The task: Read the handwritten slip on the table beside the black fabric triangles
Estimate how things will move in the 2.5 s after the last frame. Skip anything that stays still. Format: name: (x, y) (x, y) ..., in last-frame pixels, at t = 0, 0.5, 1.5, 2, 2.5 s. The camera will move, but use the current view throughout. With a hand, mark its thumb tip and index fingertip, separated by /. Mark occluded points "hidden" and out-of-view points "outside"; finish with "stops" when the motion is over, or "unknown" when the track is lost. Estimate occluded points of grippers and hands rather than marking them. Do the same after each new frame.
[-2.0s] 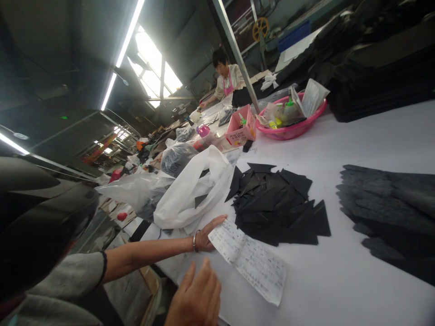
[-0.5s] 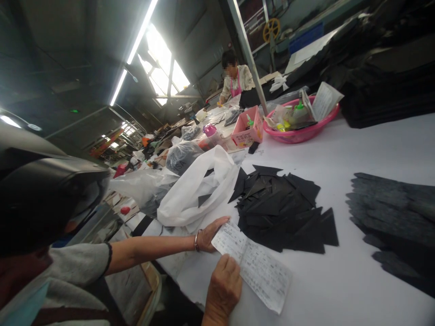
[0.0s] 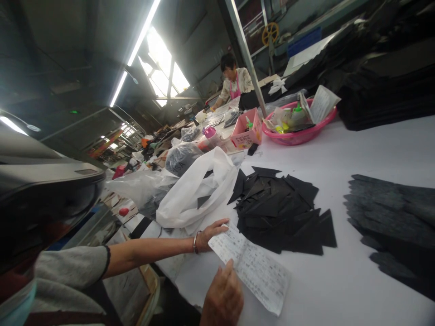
right hand: (226, 268)/(228, 261) (241, 302)/(260, 295) (229, 305)/(236, 284) (239, 317)/(258, 296) (244, 317)/(267, 305)

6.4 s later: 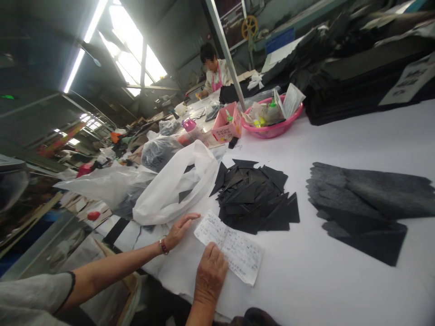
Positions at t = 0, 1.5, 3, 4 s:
left hand: (191, 221)/(200, 221) (198, 227)/(199, 233) stops
right hand: (216, 252)/(214, 244) (213, 253)/(218, 238) (212, 253)/(212, 247) (206, 266)/(209, 247)

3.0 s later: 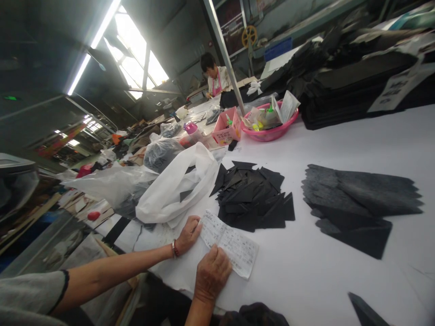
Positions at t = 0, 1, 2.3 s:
right hand: (212, 250)/(212, 245) (206, 262)/(209, 244) (209, 267)/(213, 256)

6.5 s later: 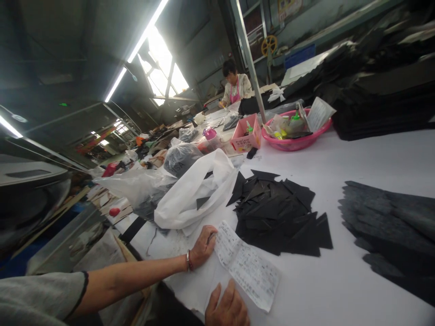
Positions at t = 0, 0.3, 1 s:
right hand: (222, 288)/(226, 276) (221, 286)/(224, 272) (225, 282)/(227, 259)

